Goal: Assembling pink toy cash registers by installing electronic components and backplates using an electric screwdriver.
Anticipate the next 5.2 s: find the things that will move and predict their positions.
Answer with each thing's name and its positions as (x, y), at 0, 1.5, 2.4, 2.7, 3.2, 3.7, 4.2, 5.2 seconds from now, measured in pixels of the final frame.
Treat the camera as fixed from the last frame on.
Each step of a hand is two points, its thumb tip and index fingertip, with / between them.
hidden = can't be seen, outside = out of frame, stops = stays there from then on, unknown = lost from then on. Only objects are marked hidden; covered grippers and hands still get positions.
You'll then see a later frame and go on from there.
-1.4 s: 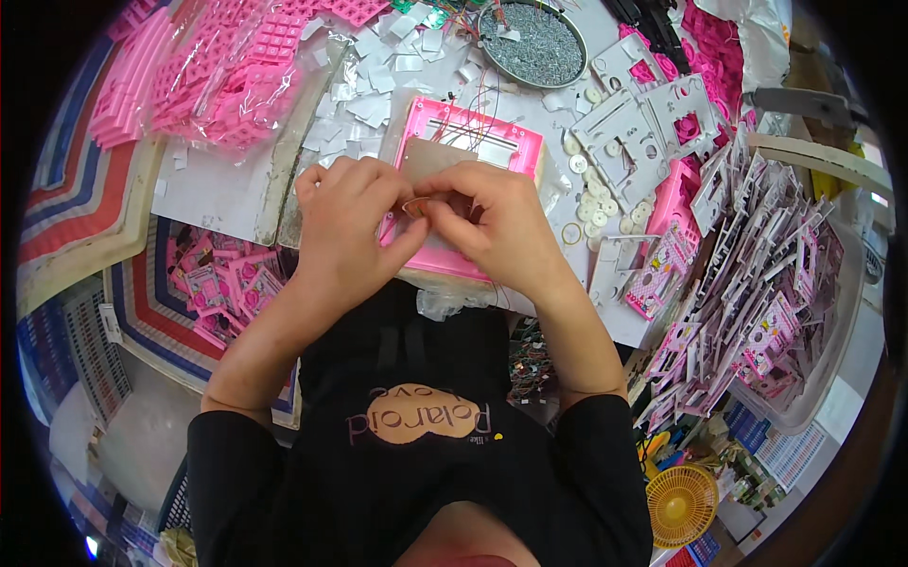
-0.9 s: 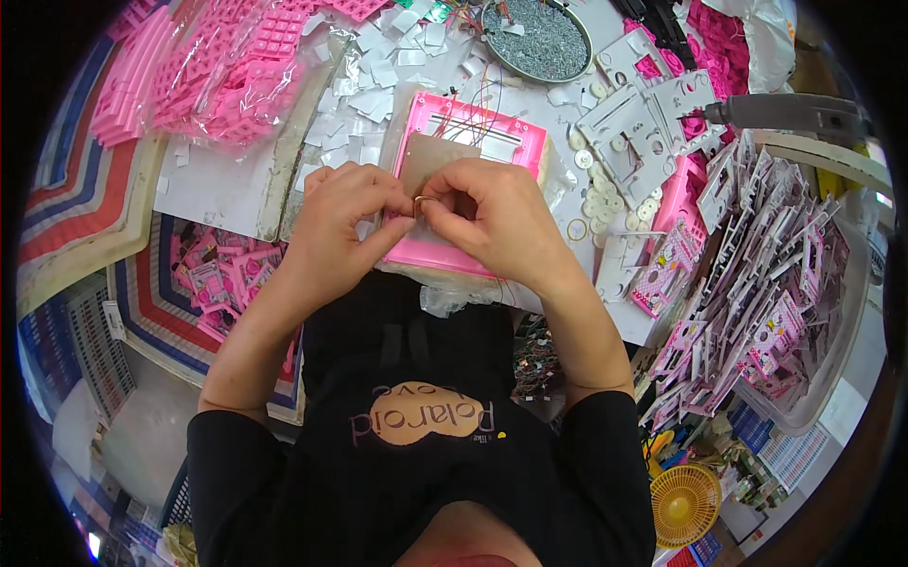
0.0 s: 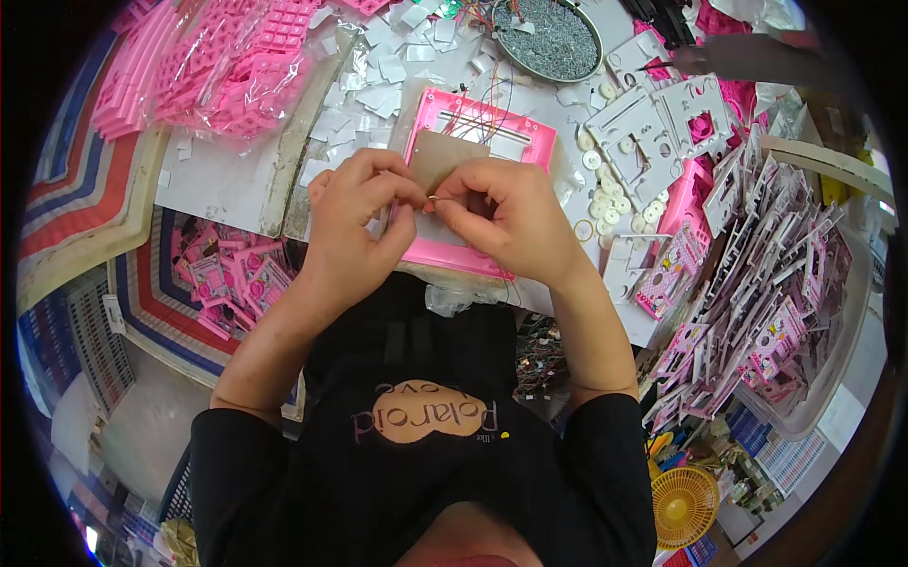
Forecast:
small orange circuit board with wires: (428, 204) (415, 229) (413, 222) (413, 219) hidden hidden hidden (423, 222)
left hand: (409, 215)/(410, 203) (419, 211)/(428, 195) (377, 213)/(367, 193) (369, 197)/(369, 209) (450, 261)/(451, 244) (470, 262)/(479, 253) (476, 268)/(485, 255) (441, 286)/(492, 269)
right hand: (442, 213)/(446, 205) (439, 243)/(436, 231) (442, 252)/(428, 219) (436, 262)/(417, 224) (486, 269)/(488, 239) (535, 278)/(532, 258) (504, 274)/(505, 257) (507, 284)/(505, 261)

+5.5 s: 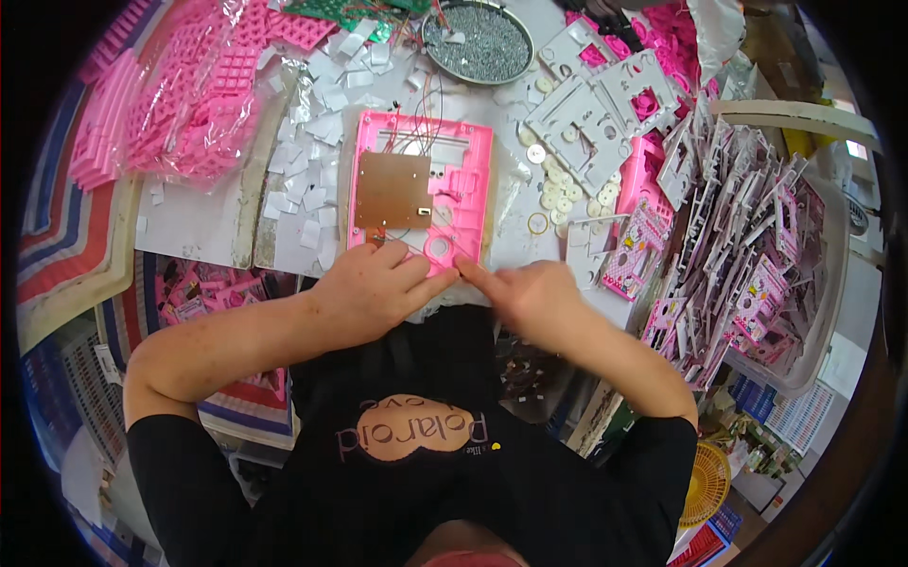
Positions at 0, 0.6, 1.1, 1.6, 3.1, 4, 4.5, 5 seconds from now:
left hand: (410, 299)/(450, 275) (393, 219)/(415, 200) (403, 171)/(408, 138) (411, 124)/(412, 111) (411, 171)/(407, 168) (415, 159)/(414, 152) (409, 151)/(408, 141) (414, 151)/(409, 143)
right hand: (498, 294)/(468, 263) (418, 144)/(437, 141) (438, 160)/(447, 155) (435, 183)/(410, 154) (444, 220)/(448, 211) (444, 179)/(448, 165) (449, 174)/(448, 165) (455, 197)/(446, 180)

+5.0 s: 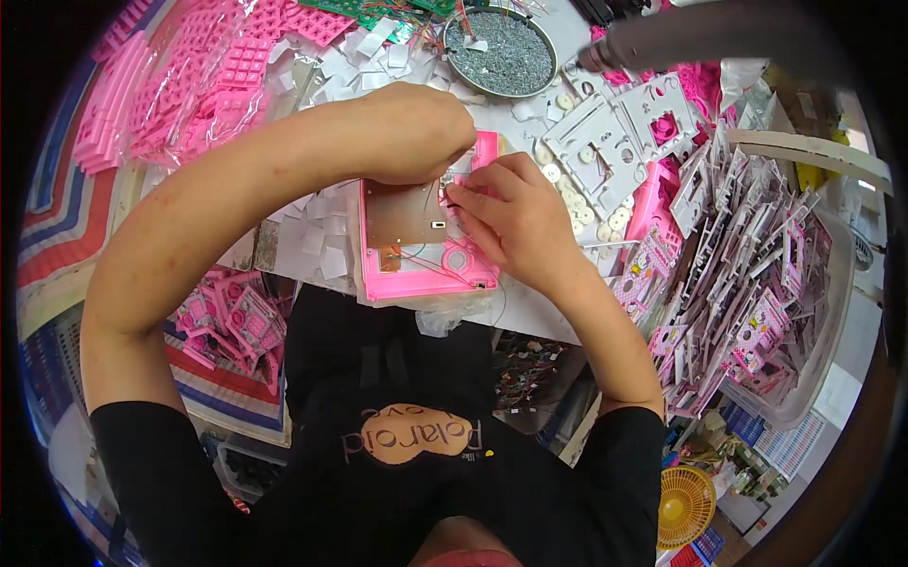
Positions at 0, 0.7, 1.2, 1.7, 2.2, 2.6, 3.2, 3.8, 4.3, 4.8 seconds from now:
tiny black switch with wires: hidden hidden hidden (399, 118) (399, 118) (399, 118) (418, 117) (423, 169) (425, 166) (422, 176)
left hand: (428, 160)/(423, 152) (433, 167)/(420, 161) (431, 165)/(422, 158) (403, 201)/(429, 183) (417, 181)/(432, 168) (394, 195)/(407, 179) (414, 125)/(410, 110) (419, 180)/(421, 157) (411, 176)/(408, 166) (404, 183)/(409, 175)
right hand: (466, 213)/(458, 194) (459, 202)/(455, 186) (457, 204)/(451, 184) (459, 210)/(446, 186) (454, 214)/(450, 187) (458, 226)/(452, 187) (469, 232)/(456, 200) (435, 185)/(434, 165) (455, 194)/(453, 164) (499, 182)/(498, 139)

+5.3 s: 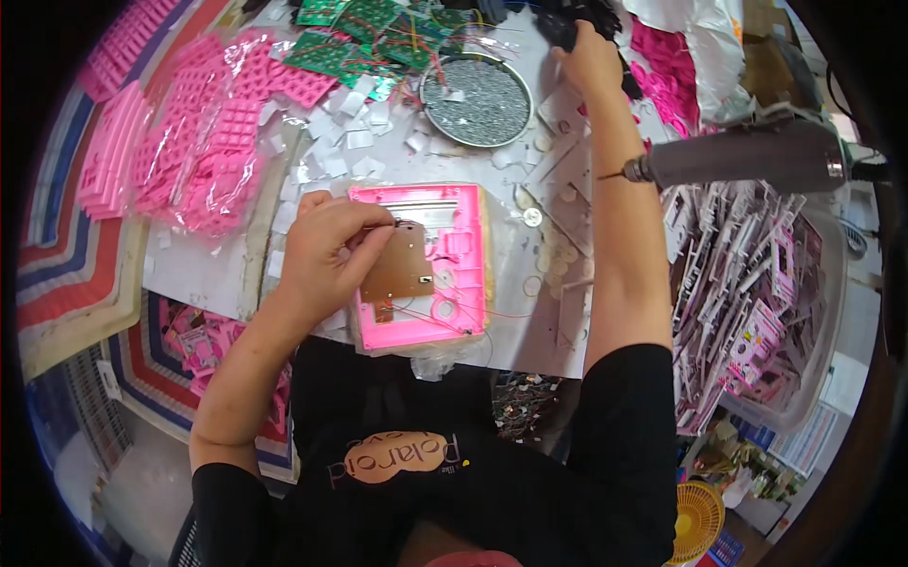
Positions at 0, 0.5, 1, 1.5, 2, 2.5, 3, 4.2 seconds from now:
black plastic latch mechanism: (565, 31) (491, 222) (400, 255) (403, 258) (406, 246) (399, 246) (391, 266) (406, 259)
left hand: (386, 231)/(387, 224) (376, 224)/(374, 216) (373, 234)/(374, 226) (367, 234)/(373, 223) (378, 235)/(379, 224) (372, 256)/(385, 242) (396, 244)/(386, 234) (411, 168)/(403, 163)
right hand: (560, 50)/(580, 24) (546, 204)/(524, 193) (451, 268)/(441, 227) (445, 254)/(435, 221) (437, 264)/(424, 219) (438, 266)/(414, 238) (437, 284)/(419, 248) (516, 218)/(543, 150)

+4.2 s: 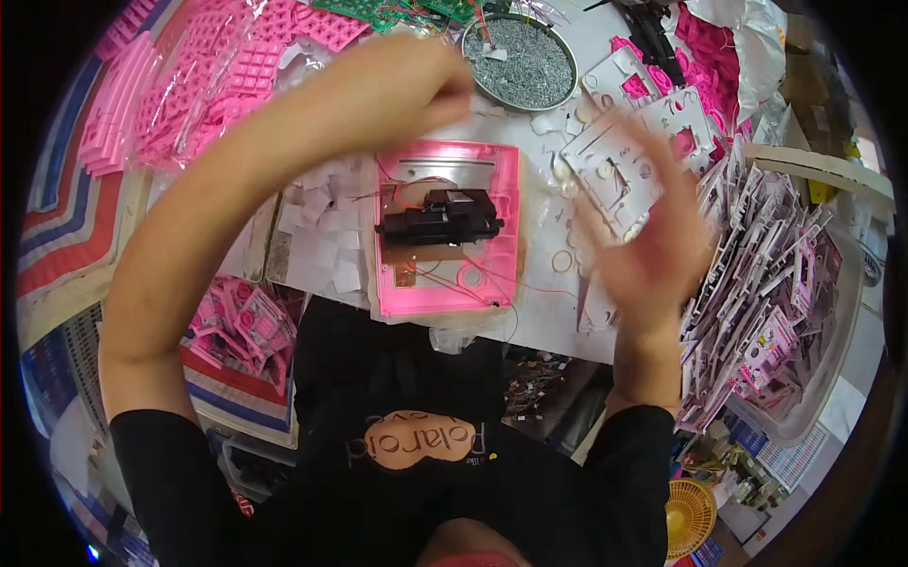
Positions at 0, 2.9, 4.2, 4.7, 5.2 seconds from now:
black plastic latch mechanism: (440, 220) (425, 229) (455, 171) (457, 163) (457, 163)
grey electric screwdriver: hidden (645, 230) (779, 128) (779, 128) (790, 118)
left hand: (444, 122)/(435, 117) (423, 247)/(413, 207) (420, 228)/(420, 156) (495, 84)/(494, 69) (541, 69)/(524, 68)
right hand: (567, 187)/(608, 117) (415, 244)/(422, 128) (488, 197)/(468, 145) (664, 96)/(626, 36) (697, 99)/(697, 5)

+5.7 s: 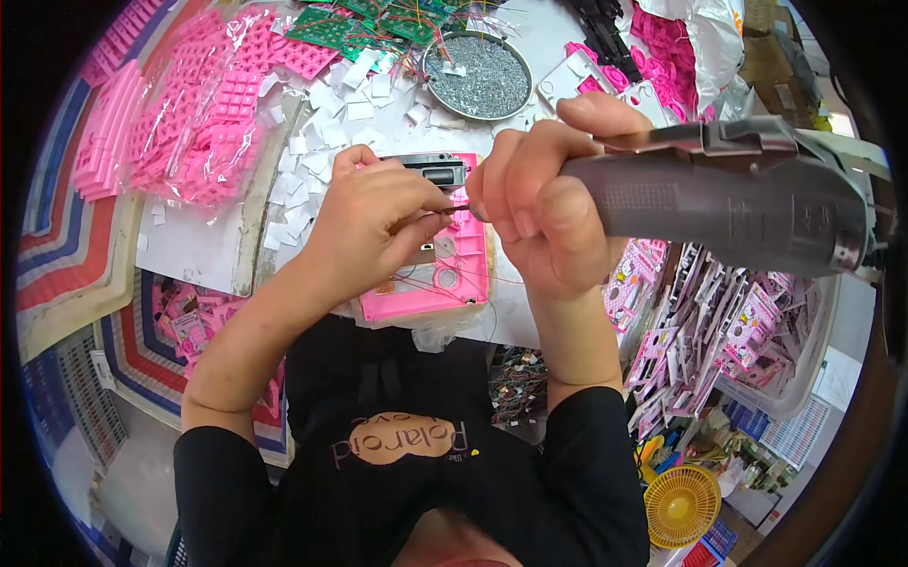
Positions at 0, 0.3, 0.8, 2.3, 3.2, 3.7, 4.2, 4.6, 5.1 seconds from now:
grey electric screwdriver: (702, 198) (692, 209) (598, 94) (721, 4) stops
pink plastic panel: hidden hidden hidden hidden hidden hidden (78, 145) (120, 118) (94, 146)
left hand: (440, 226)/(438, 214) (439, 227)/(435, 208) (422, 196)/(424, 167) (332, 364)/(342, 324) (402, 320)/(412, 292) (414, 315)/(431, 282) (279, 147)/(262, 77) (114, 122)/(108, 109) (106, 117)/(130, 97)
right hand: (551, 196)/(565, 66) (537, 195)/(558, 92) (466, 101)/(488, 79) (657, 73)/(671, 75) (465, 241)/(456, 215) (457, 237)/(464, 231) (492, 232)/(495, 210) (531, 250)/(535, 235) (657, 220)/(669, 218)

